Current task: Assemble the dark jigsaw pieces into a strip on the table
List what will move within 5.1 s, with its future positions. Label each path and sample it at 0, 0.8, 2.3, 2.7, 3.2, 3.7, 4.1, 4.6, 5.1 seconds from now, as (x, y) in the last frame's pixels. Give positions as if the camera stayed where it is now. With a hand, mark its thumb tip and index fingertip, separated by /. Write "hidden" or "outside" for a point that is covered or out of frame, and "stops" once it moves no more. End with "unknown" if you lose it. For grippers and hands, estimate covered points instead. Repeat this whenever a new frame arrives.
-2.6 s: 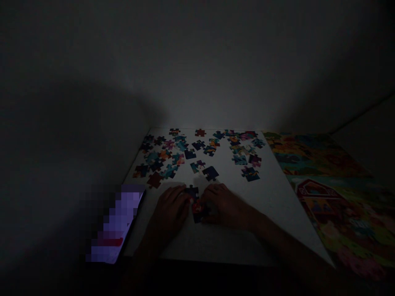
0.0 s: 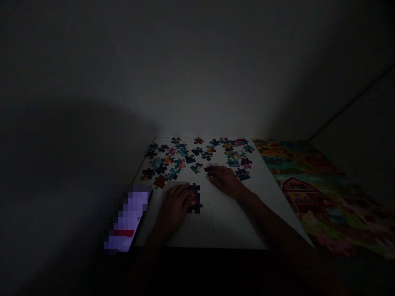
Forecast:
right hand: (211, 179)/(207, 173) (213, 176)/(211, 167) (218, 177)/(213, 172) (218, 176)/(213, 173) (217, 175)/(214, 173) (217, 175)/(214, 173) (217, 175)/(214, 173) (219, 174)/(215, 172) (249, 158)/(246, 156)

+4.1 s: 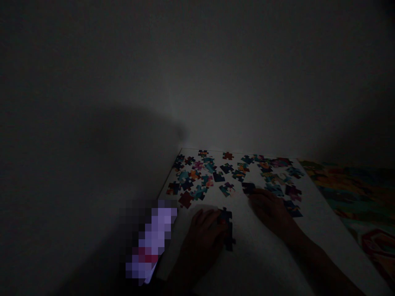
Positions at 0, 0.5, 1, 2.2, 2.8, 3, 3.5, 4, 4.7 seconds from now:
left hand: (221, 233)/(228, 228) (215, 228)/(225, 217) (217, 226)/(224, 220) (216, 226)/(224, 219) (216, 226)/(224, 220) (216, 226)/(225, 220) (215, 226)/(224, 220) (215, 226)/(224, 220) (215, 224)/(221, 214)
right hand: (253, 202)/(248, 198) (256, 202)/(250, 197) (301, 187)/(294, 182) (294, 190)/(285, 187) stops

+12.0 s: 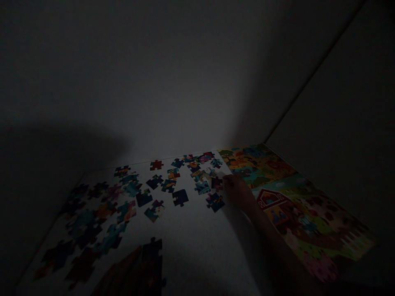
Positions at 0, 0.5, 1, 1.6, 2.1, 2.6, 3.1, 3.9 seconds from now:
plain navy jigsaw piece: (180, 197) (180, 197) (180, 197) (180, 197) (180, 197) (181, 199) (184, 206) (183, 210)
right hand: (226, 183)/(221, 179) (221, 183)/(221, 178) (220, 183)/(218, 179) (216, 199)/(212, 195) (213, 196)/(210, 195) (188, 215)/(183, 199) (187, 219)/(184, 212) (192, 215)/(186, 211)

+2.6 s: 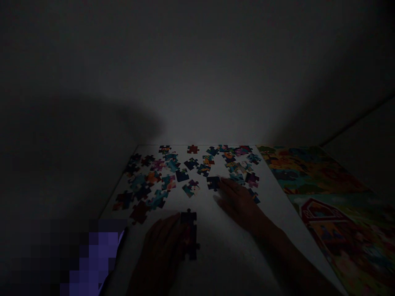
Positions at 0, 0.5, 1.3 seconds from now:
plain navy jigsaw piece: (214, 183) (217, 189) (215, 193)
right hand: (220, 199)/(216, 183) (220, 201)/(216, 195) (224, 199)/(218, 195)

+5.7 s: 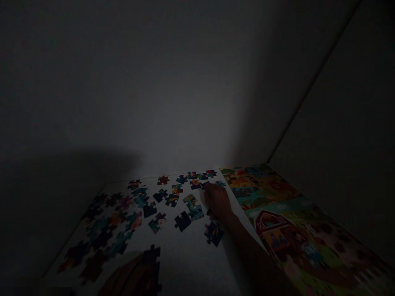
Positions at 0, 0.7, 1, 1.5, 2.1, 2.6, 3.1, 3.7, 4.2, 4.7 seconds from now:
right hand: (208, 192)/(204, 187) (222, 183)/(217, 179) (222, 184)/(218, 179) (222, 184)/(218, 180) stops

